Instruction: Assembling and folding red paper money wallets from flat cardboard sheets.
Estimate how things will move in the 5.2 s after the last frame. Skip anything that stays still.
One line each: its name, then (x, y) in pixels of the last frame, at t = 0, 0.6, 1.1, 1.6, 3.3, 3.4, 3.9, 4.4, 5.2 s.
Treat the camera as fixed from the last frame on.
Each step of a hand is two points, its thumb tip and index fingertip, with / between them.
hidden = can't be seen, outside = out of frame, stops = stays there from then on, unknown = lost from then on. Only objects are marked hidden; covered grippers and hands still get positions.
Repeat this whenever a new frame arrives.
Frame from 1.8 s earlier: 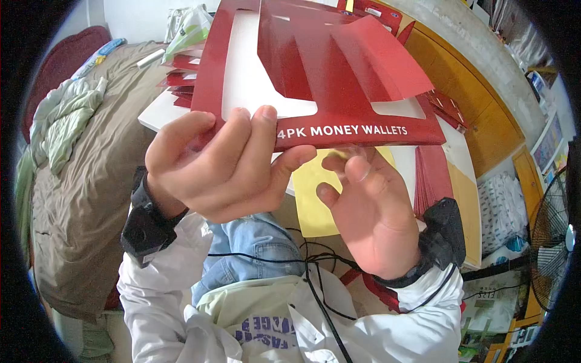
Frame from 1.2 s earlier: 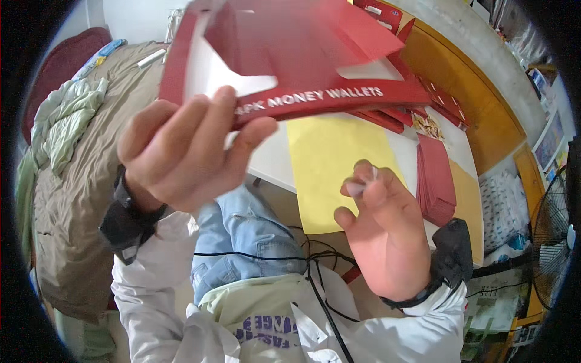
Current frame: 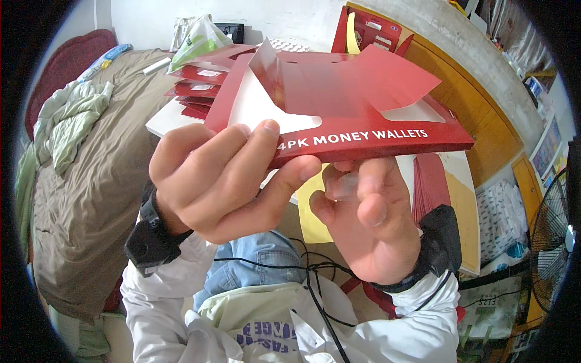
red cardboard money wallet box: (331, 100) (336, 104) (339, 106) (340, 109) (344, 141) (345, 141) (341, 142) (336, 153) (327, 199)
clear round sticker: (344, 187) (348, 173) (347, 171) (348, 167) hidden hidden hidden hidden hidden
left hand: (274, 162)/(302, 160) (273, 165)/(300, 161) (273, 168)/(299, 163) (270, 168)/(297, 165) (313, 195)/(315, 138) (311, 193)/(316, 135) (312, 205)/(313, 137) (290, 189)/(305, 147) (293, 263)/(320, 259)
right hand: (375, 222)/(366, 185) (374, 213)/(360, 161) (374, 198)/(346, 147) (372, 189)/(339, 140) (355, 150)/(353, 117) (357, 150)/(353, 118) (369, 162)/(357, 128) (377, 173)/(369, 151) (351, 246)/(344, 226)

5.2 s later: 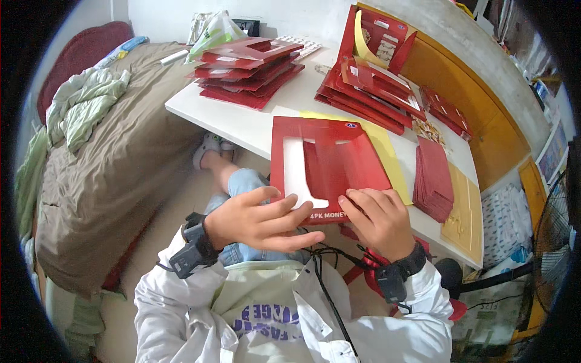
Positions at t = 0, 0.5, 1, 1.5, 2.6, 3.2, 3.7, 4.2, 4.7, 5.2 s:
red cardboard money wallet box: (329, 168) (329, 172) (333, 160) (324, 173) (320, 169) (324, 172) (321, 171) (319, 171) (341, 165) (385, 68)
left hand: (294, 228)/(320, 222) (308, 173)/(317, 164) (330, 193)/(333, 187) (324, 190)/(336, 145) (319, 171)/(322, 151) (320, 177)/(334, 149) (323, 180)/(334, 156) (325, 182)/(339, 155) (315, 230)/(344, 170) (292, 163)/(314, 120)
right hand: (351, 219)/(344, 196) (338, 200)/(361, 182) (358, 172)/(372, 139) (342, 195)/(354, 153) (329, 179)/(337, 158) (335, 181)/(337, 138) (339, 182)/(342, 137) (340, 197)/(350, 149) (367, 212)/(366, 199) (414, 101)/(415, 87)

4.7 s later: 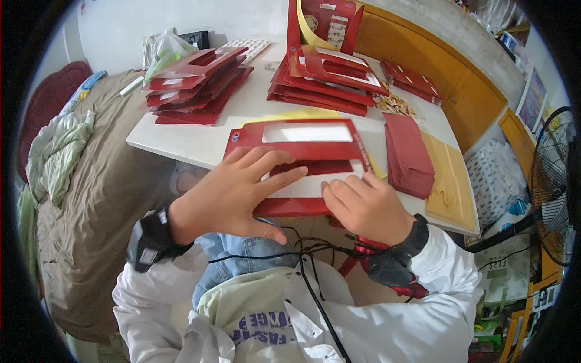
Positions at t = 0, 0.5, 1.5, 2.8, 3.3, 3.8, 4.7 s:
red cardboard money wallet box: (298, 165) (334, 50) (332, 61) (339, 64) stops
yellow sticker backing sheet: (304, 115) (304, 115) (315, 161) (307, 153) stops
left hand: (285, 238)/(302, 169) (249, 174)/(260, 125) (271, 187)/(271, 152) (274, 130)/(270, 115) stops
right hand: (338, 207)/(334, 194) (372, 78)/(369, 63) (356, 85)/(358, 74) (350, 153)/(347, 139) unknown

